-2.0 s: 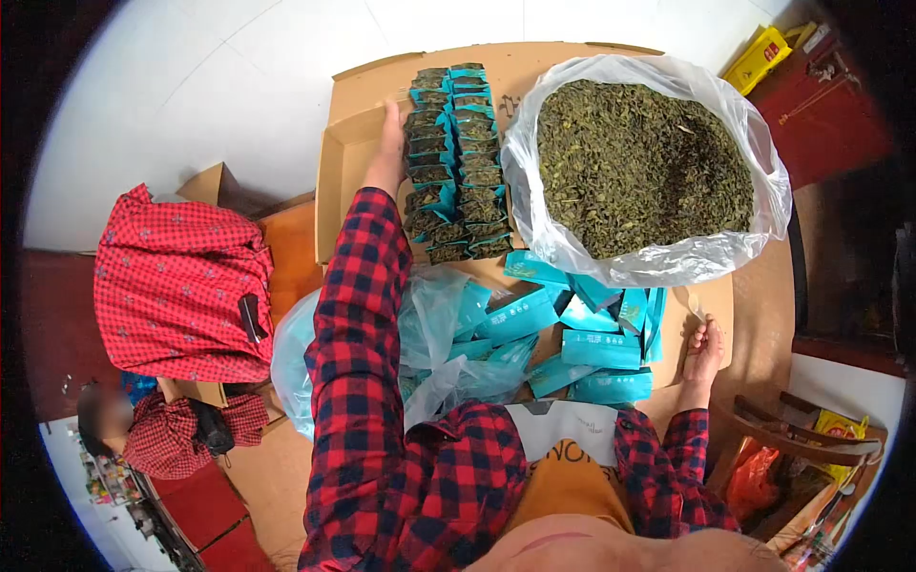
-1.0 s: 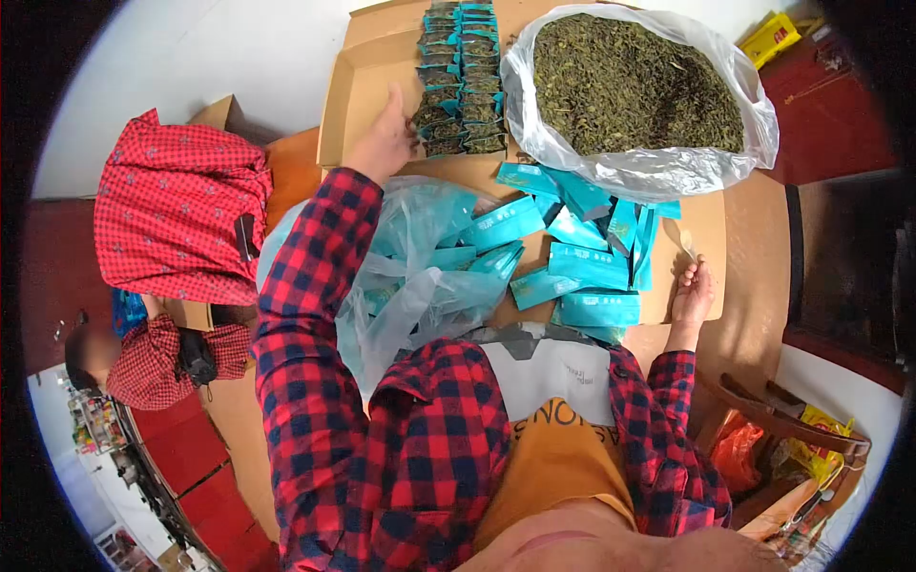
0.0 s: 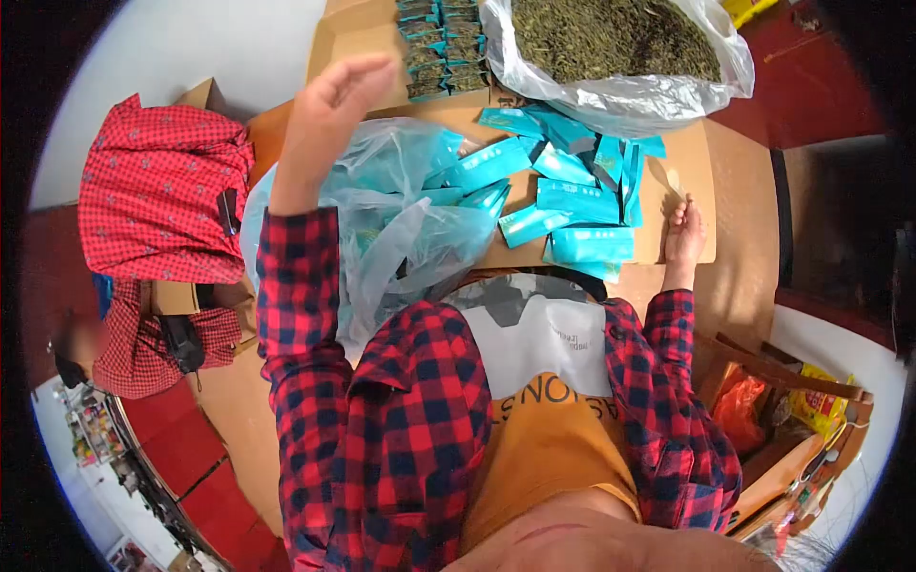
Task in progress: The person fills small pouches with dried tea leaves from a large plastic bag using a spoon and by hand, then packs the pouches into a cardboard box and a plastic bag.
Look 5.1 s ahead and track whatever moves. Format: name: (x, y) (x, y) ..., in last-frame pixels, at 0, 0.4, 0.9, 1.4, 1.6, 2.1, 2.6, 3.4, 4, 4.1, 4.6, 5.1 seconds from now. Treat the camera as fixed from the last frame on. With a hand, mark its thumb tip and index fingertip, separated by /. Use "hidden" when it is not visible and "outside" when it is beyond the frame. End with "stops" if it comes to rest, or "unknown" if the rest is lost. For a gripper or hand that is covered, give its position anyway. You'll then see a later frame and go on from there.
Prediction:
clear plastic spoon: (676, 184) (676, 185) (677, 183) (676, 183) (678, 185) (616, 296) (598, 222) (575, 223) (569, 223) (566, 187) (684, 53) (598, 44)
teal foil pouch: (487, 164) (487, 164) (509, 155) (501, 143) (477, 124) (451, 151) (453, 160) (449, 162) (529, 211) (519, 162) (433, 68) (475, 59)
left hand: (373, 75)/(385, 63) (436, 184)/(442, 166) (518, 186)/(508, 156) (514, 168)/(504, 120) (498, 148)/(487, 112) (465, 155)/(476, 124) (464, 169)/(476, 137) (456, 159)/(478, 143) (526, 228)/(525, 207) (520, 180)/(518, 154) (487, 117)/(462, 40) (514, 93)/(480, 37)
right hand: (692, 204)/(687, 195) (693, 205)/(687, 195) (694, 205)/(689, 196) (695, 205)/(689, 197) (697, 206)/(692, 198) (633, 296)/(628, 286) (615, 237)/(611, 223) (598, 235)/(595, 228) (576, 213)/(568, 221) (585, 186)/(578, 188) (726, 81)/(724, 69) (608, 30)/(606, 40)

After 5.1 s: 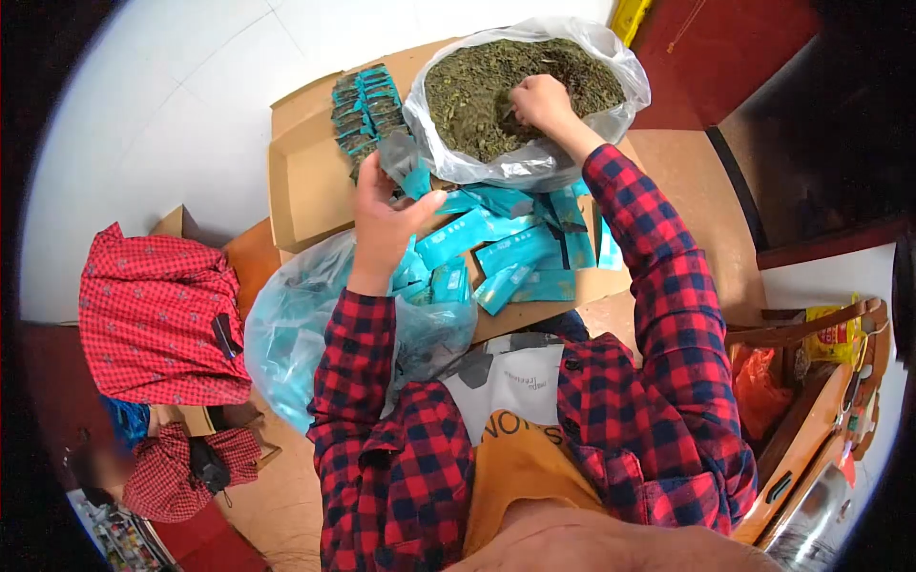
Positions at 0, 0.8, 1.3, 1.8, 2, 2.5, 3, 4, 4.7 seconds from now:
clear plastic spoon: (510, 112) (556, 53) (551, 76) (534, 82) (529, 85) (533, 57) (540, 82) (560, 46) hidden
teal foil pouch: (406, 166) (498, 97) (472, 96) (496, 92) (491, 92) (502, 93) (472, 90) (499, 93) (481, 101)
left hand: (443, 193)/(404, 150) (520, 128)/(488, 88) (506, 125)/(474, 94) (525, 116)/(496, 86) (519, 119)/(489, 89) (525, 122)/(491, 84) (505, 115)/(473, 88) (518, 120)/(486, 86) (515, 129)/(486, 103)
right hand: (514, 95)/(515, 104) (580, 39)/(582, 48) (559, 64)/(561, 63) (516, 88)/(516, 97) (538, 71)/(535, 79) (551, 49)/(558, 49) (545, 72)/(549, 75) (577, 40)/(573, 49) (559, 101)/(561, 103)

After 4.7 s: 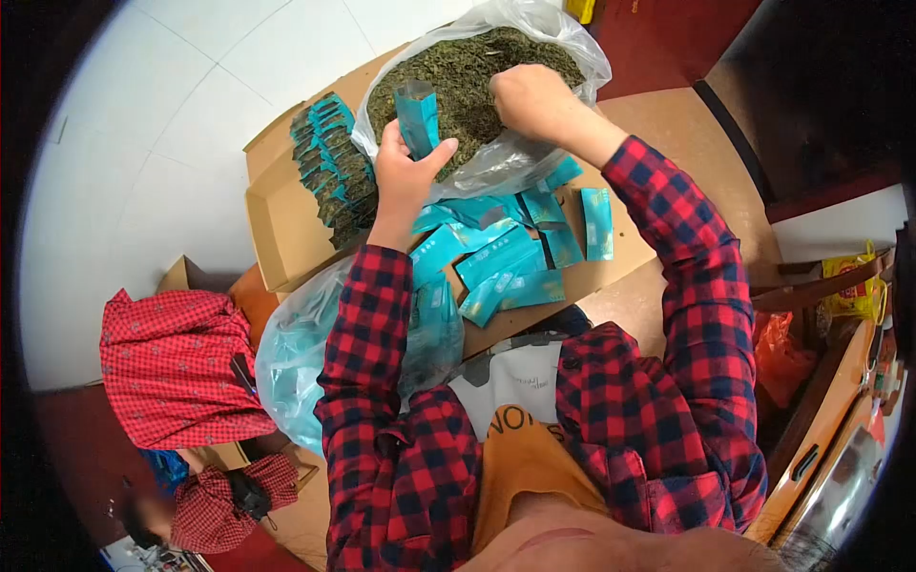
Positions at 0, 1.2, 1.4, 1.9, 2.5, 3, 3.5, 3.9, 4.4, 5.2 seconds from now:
clear plastic spoon: hidden hidden (454, 74) (455, 69) (482, 110) (483, 74) (445, 81) (529, 96) (516, 267) (519, 356)
teal foil pouch: (418, 120) (447, 108) (448, 109) (446, 111) (401, 116) (419, 124) (428, 122) (398, 147) (421, 230) (418, 321)
left hand: (458, 142)/(426, 119) (477, 127)/(442, 103) (477, 128)/(443, 102) (475, 130)/(437, 92) (441, 137)/(402, 104) (446, 142)/(410, 112) (458, 138)/(421, 104) (421, 143)/(403, 101) (443, 232)/(422, 171) (439, 332)/(431, 288)
right hand: (503, 98)/(508, 98) (472, 87)/(463, 79) (478, 84)/(462, 75) (493, 81)/(467, 73) (491, 95)/(489, 92) (503, 55)/(497, 63) (481, 85)/(471, 75) (577, 104)/(563, 94) (540, 241)/(529, 242) (518, 321)/(524, 324)

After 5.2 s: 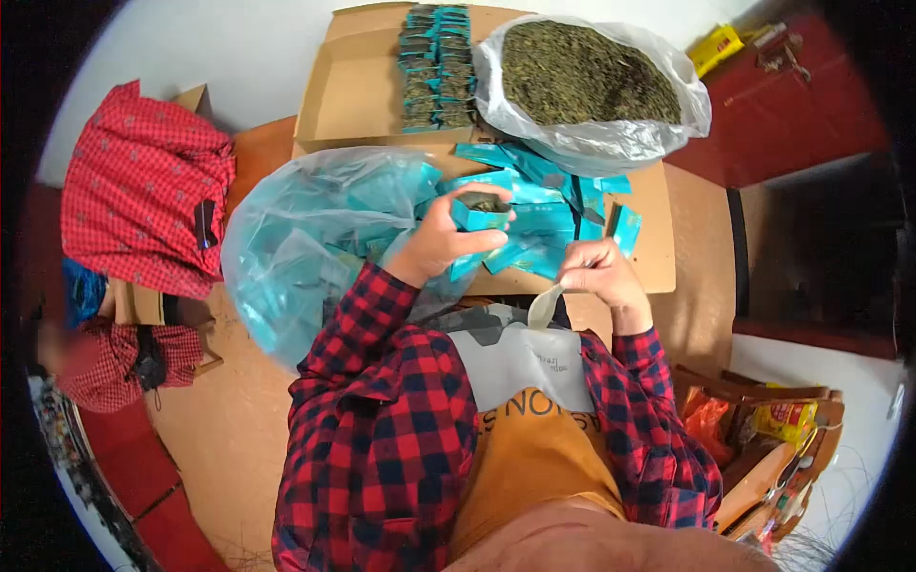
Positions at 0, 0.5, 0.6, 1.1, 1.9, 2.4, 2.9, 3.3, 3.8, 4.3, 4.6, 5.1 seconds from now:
clear plastic spoon: (547, 303) (519, 230) (512, 233) (494, 116) outside outside outside (436, 27) (505, 38) (590, 65) (645, 119) (649, 188)
teal foil pouch: (479, 222) (465, 227) (466, 229) (496, 72) (421, 3) (419, 2) (412, 10) (413, 24) (418, 33) (428, 32) stops
left hand: (498, 241)/(507, 199) (486, 259)/(481, 173) (487, 260)/(479, 169) (365, 84)/(361, 58) (428, 72)/(399, 61) (431, 70)/(404, 53) (432, 74)/(415, 56) (430, 77)/(416, 60) (389, 34)/(387, 40) (402, 26)/(409, 28) (409, 20)/(418, 23) (421, 29)/(419, 33)
right hand: (564, 269)/(564, 277) (511, 225)/(507, 226) (490, 234)/(488, 225) (543, 79)/(548, 69) outside outside (438, 3)/outside (442, 26)/(435, 21) (432, 36)/(434, 29) (563, 74)/(559, 61) (617, 120)/(614, 109) (635, 157)/(631, 151)

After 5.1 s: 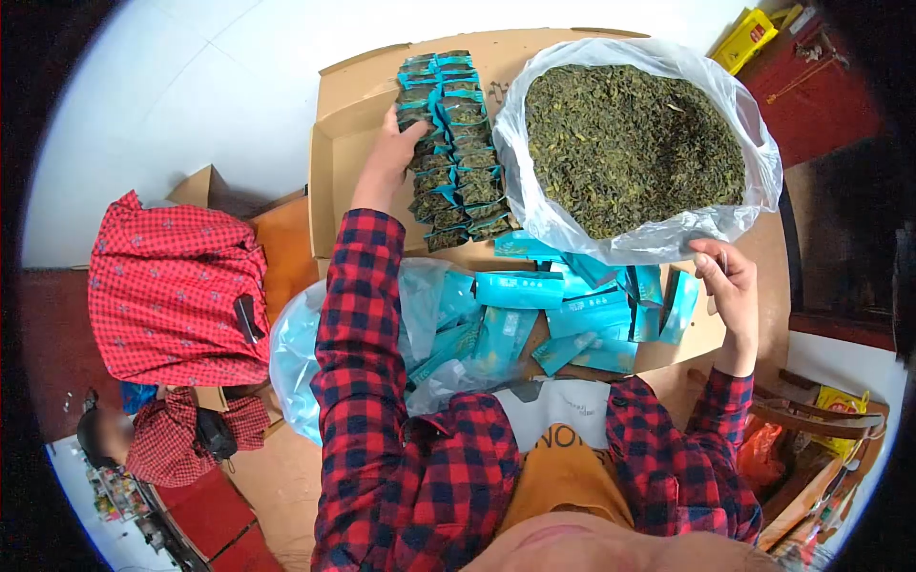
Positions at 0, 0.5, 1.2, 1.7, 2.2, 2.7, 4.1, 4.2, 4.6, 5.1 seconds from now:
clear plastic spoon: (711, 297) (718, 317) (718, 325) (719, 351) (701, 386) (603, 364) hidden hidden hidden hidden
teal foil pouch: (504, 340) (504, 340) (504, 340) (504, 340) (504, 340) (504, 340) (499, 352) (347, 397) (344, 462) (328, 420)
plastic bag of empty teal pouches: (386, 347) (386, 347) (386, 347) (386, 347) (386, 347) (386, 360) (357, 436) (357, 436) (368, 419) (366, 387)
left hand: (418, 106)/(418, 101) (365, 101)/(399, 100) (396, 102)/(429, 104) (323, 223)/(342, 160) (516, 465)/(527, 421) (474, 447)/(479, 415) (488, 436)/(450, 398) (380, 477)/(337, 449) (343, 471)/(333, 456) (338, 433)/(326, 415)
right hand: (697, 260)/(692, 246) (717, 273)/(707, 266) (745, 277)/(723, 274) (749, 306)/(726, 299) (719, 341)/(701, 337) (613, 373)/(607, 365) (552, 383)/(550, 371) (533, 404)/(531, 383) (500, 397)/(482, 390) (518, 375)/(499, 368)

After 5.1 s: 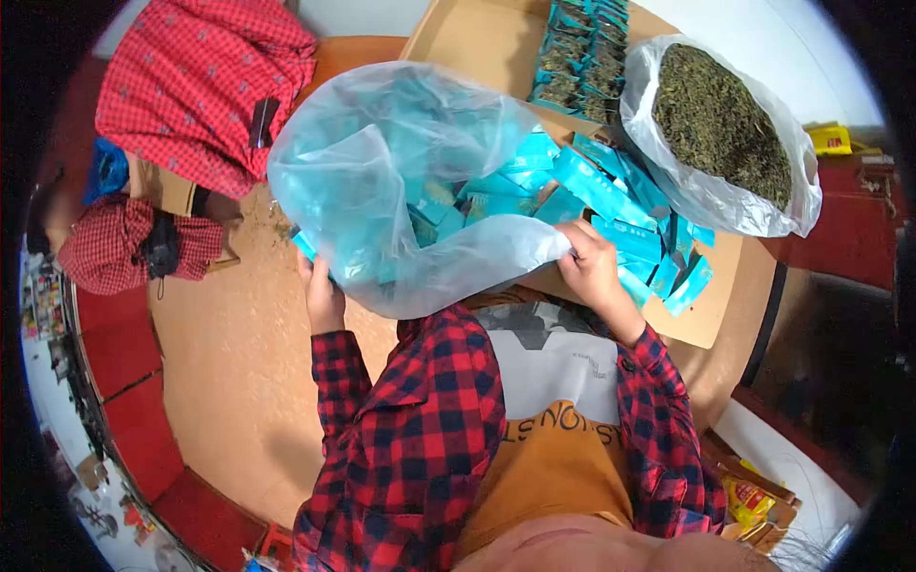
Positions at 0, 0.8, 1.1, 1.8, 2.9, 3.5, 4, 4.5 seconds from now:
clear plastic spoon: hidden hidden hidden hidden (601, 239) (656, 288) (676, 287) (800, 219)
teal foil pouch: (305, 246) (315, 263) (321, 258) (314, 186) (286, 196) (390, 186) (443, 180) (652, 66)
plastic bag of empty teal pouches: (408, 189) (415, 203) (424, 188) (440, 171) (437, 163) (450, 167) stops
left hand: (323, 249)/(318, 227) (310, 264)/(310, 248) (326, 261)/(326, 238) (350, 178)/(349, 166) (301, 197)/(287, 176) (453, 223)/(422, 148) (570, 245)/(587, 172) (753, 195)/(748, 104)
right hand: (563, 251)/(553, 233) (600, 209)/(598, 217) (604, 230)/(603, 230) (574, 258)/(572, 249) (606, 242)/(607, 229) (703, 252)/(670, 258) (709, 278)/(684, 284) (821, 238)/(814, 223)

